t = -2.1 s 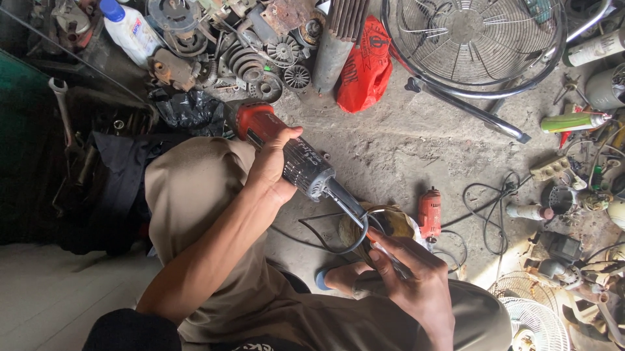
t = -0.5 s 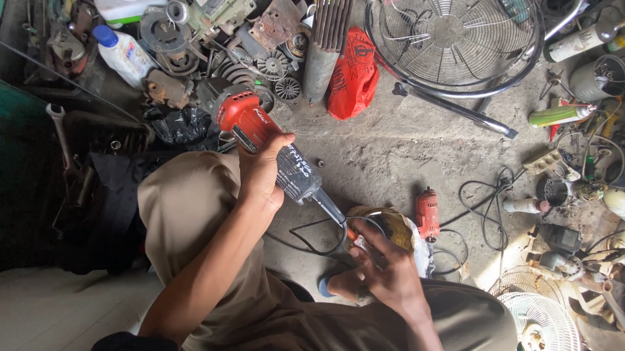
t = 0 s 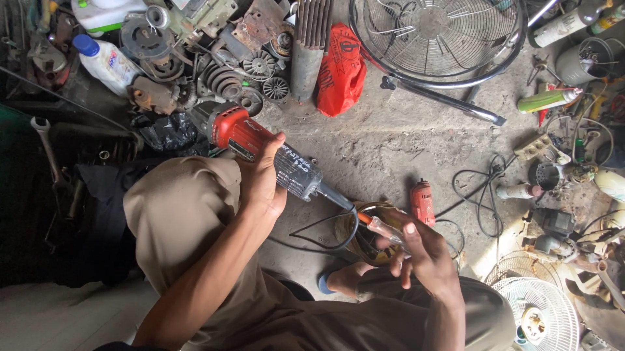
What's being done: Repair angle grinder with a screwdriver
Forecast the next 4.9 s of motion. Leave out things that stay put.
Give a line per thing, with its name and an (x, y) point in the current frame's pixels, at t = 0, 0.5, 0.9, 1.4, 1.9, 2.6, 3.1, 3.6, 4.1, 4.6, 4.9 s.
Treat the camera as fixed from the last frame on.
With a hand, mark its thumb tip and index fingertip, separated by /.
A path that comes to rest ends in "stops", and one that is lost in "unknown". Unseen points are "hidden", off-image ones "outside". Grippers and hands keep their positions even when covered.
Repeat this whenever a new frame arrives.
red angle grinder: (253, 143) (258, 145) (265, 149) (261, 145) (263, 146) (259, 146) stops
left hand: (281, 134)/(257, 144) (285, 135)/(257, 141) (294, 138)/(266, 142) (288, 137)/(259, 142) stops
right hand: (406, 224)/(388, 211) (388, 233)/(390, 214) (399, 216)/(400, 248) (379, 228)/(385, 215) (376, 229)/(379, 219) (386, 222)/(383, 227) (386, 223)/(383, 213) (374, 229)/(382, 214) (392, 222)/(390, 243) (375, 231)/(385, 222) (391, 224)/(384, 250)

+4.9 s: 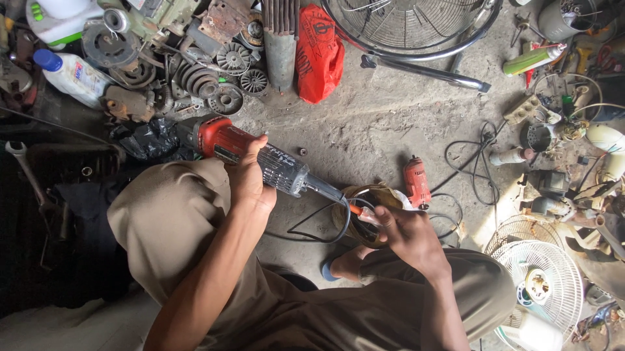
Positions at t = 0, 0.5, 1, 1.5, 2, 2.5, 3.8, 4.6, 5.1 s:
left hand: (266, 135)/(241, 147) (261, 133)/(238, 148) (266, 135)/(241, 149) (268, 136)/(245, 148) (269, 137)/(244, 148) (274, 139)/(249, 143) (268, 138)/(251, 142) (271, 137)/(264, 143) (274, 139)/(270, 144)
right hand: (380, 208)/(377, 234) (362, 218)/(372, 204) (374, 209)/(373, 220) (376, 208)/(372, 203) (364, 222)/(373, 215) (377, 211)/(376, 221) (406, 212)/(387, 212) (387, 220)/(397, 204) (405, 211)/(380, 212)

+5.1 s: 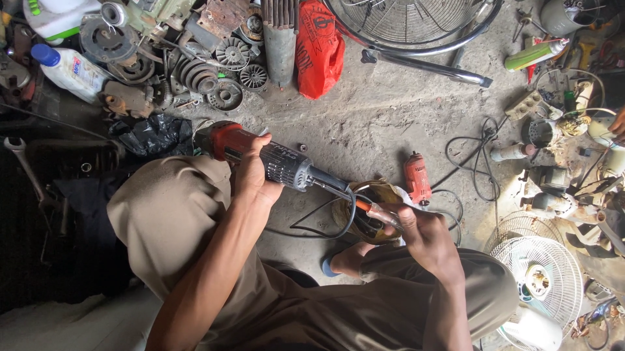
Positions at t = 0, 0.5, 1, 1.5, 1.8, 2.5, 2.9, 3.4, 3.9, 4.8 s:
red angle grinder: (240, 146) (241, 148) (244, 149) (275, 157) (273, 155) (260, 155) (244, 160) (250, 167) (255, 164) (273, 160)
screwdriver with clear and orange handle: (363, 205) (363, 208) (397, 186) (369, 190) (368, 193) (369, 177) (327, 158) (318, 147) (314, 145) (355, 159)
black vented grinder rear cover: (287, 167) (288, 168) (290, 167) (310, 178) (310, 175) (293, 170) (269, 183) (278, 202) (279, 198) (297, 191)
left hand: (273, 134)/(268, 138) (275, 133)/(272, 138) (276, 131)/(275, 138) (305, 145)/(303, 153) (302, 142)/(301, 149) (289, 135)/(287, 144) (261, 146)/(259, 158) (266, 169)/(268, 175) (268, 165)/(270, 171) (294, 153)/(293, 164)
right hand: (404, 206)/(379, 207) (375, 224)/(383, 209) (408, 209)/(402, 196) (331, 200)/(345, 186) (332, 191)/(340, 191) (343, 172)/(343, 172) (316, 160)/(318, 162) (309, 150)/(310, 152) (305, 151)/(309, 152) (356, 170)/(353, 160)

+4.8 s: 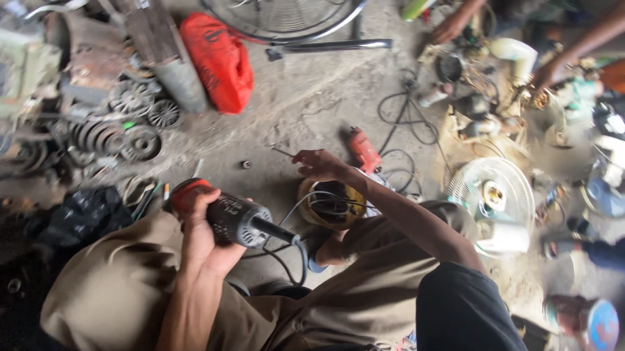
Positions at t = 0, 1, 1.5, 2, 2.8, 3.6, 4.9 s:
red angle grinder: (202, 202) (245, 171) (254, 166) (204, 163) (223, 171) (240, 182) (245, 224)
screwdriver with clear and orange handle: (294, 157) (295, 182) (315, 183) (304, 191) (291, 189) (292, 214) (321, 188)
black vented grinder rear cover: (240, 221) (275, 206) (299, 213) (249, 193) (271, 207) (268, 231) (267, 278)
left hand: (220, 187)/(227, 195) (271, 171)/(229, 182) (233, 161)/(247, 127) (197, 143)/(207, 142) (239, 160)/(216, 158) (257, 171)/(241, 160) (238, 242)/(252, 157)
right hand: (300, 167)/(293, 158) (281, 239)/(287, 199) (331, 238)/(310, 199) (297, 209)/(293, 209) (277, 237)/(288, 189) (277, 254)/(288, 213) (325, 195)/(306, 174)

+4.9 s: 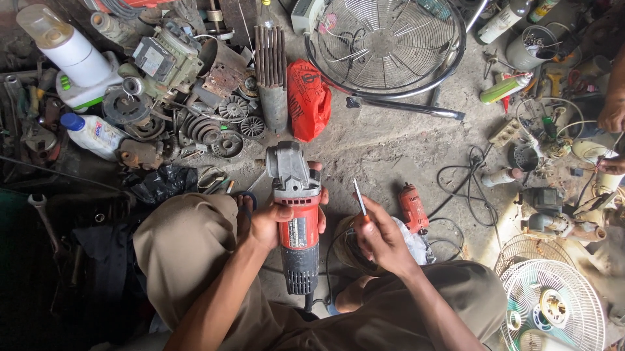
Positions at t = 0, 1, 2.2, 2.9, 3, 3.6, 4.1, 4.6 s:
red angle grinder: (298, 216) (329, 211) (330, 220) (317, 233) (317, 231) (318, 231) (311, 261) (321, 267)
screwdriver with clear and orange handle: (366, 217) (350, 203) (362, 224) (350, 237) (350, 229) (350, 233) (340, 256) (351, 257)
black vented grinder rear cover: (300, 268) (322, 178) (336, 170) (310, 184) (308, 185) (313, 189) (264, 171) (271, 176)
left hand: (289, 228)/(321, 168) (323, 235)/(371, 223) (316, 213)/(327, 203) (321, 186)/(317, 178) (321, 187)/(316, 176) (320, 194)/(313, 169) (277, 158)/(272, 157) (272, 153)/(273, 154)
right hand: (368, 224)/(357, 201) (366, 212)/(333, 228) (340, 268)/(360, 229) (326, 278)/(348, 244) (324, 270)/(344, 239) (311, 271)/(341, 246) (319, 299)/(339, 272) (328, 303)/(345, 273)

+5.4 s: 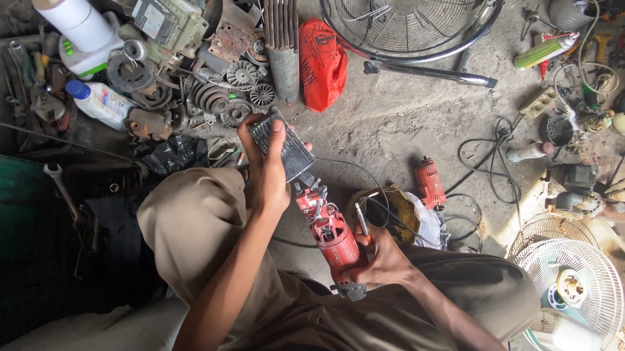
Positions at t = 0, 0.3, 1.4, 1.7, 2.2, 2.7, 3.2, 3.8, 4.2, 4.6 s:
red angle grinder: (335, 240) (330, 244) (369, 220) (358, 213) (313, 207) (286, 191) (280, 196) stops
screwdriver with clear and orange handle: (366, 234) (359, 236) (389, 211) (378, 218) (370, 226) (355, 231) (341, 234) stops
black vented grinder rear cover: (283, 146) (288, 151) (322, 176) stops
left hand: (276, 119)/(259, 114) (288, 116)/(272, 123) (343, 200)/(360, 209) (366, 226)/(363, 220) (328, 207)/(327, 208) (291, 180)/(299, 185) (301, 186)/(288, 192) stops
right hand: (344, 280)/(367, 254) (337, 289)/(358, 261) (383, 243)/(363, 225) (378, 227)/(355, 214) (356, 224)/(352, 235) (366, 256)/(353, 229) (345, 246)/(333, 231) (350, 250)/(336, 234) (351, 247)/(336, 234) (350, 250)/(337, 240)

